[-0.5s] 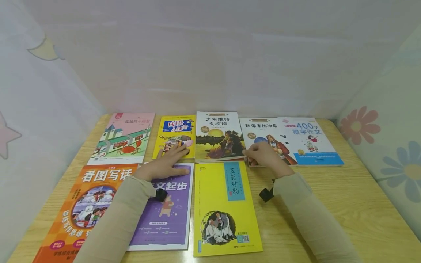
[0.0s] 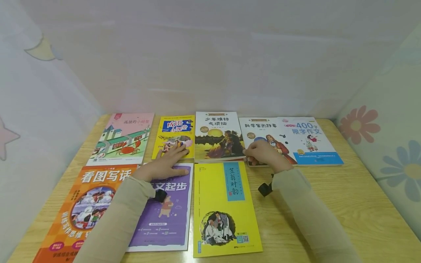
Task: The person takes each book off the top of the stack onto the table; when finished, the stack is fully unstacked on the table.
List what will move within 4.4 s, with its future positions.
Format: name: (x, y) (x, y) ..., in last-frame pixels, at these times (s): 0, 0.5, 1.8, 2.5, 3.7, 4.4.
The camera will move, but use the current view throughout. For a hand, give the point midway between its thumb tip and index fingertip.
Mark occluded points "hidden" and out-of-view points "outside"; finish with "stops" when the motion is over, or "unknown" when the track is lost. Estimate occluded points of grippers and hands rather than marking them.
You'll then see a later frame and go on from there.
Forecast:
white book with moon and couple illustration: (219, 135) (216, 135) (216, 135) (219, 137) (224, 143) (250, 151)
right hand: (241, 157) (239, 156) (225, 152) (233, 148) (241, 143) (267, 151)

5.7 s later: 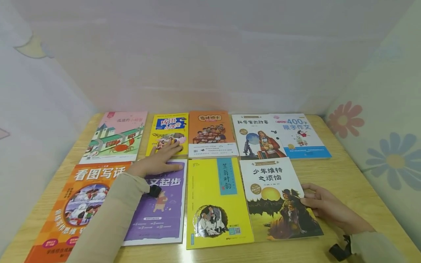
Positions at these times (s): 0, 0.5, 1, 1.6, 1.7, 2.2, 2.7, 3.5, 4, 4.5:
white book with moon and couple illustration: (278, 197) (275, 190) (268, 193) stops
right hand: (293, 194) (289, 189) (275, 162) (231, 142) (230, 141) (227, 141) (227, 137) (230, 136) (226, 139) (220, 140)

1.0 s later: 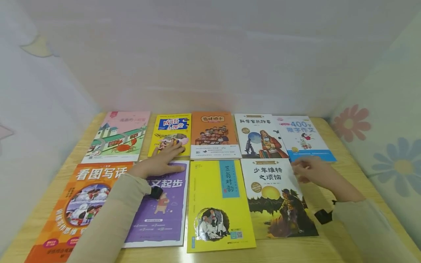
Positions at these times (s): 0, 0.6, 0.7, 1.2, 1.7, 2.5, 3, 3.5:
right hand: (278, 165) (234, 143) (233, 142) (229, 143) (230, 139) (233, 138) (229, 141) (223, 142)

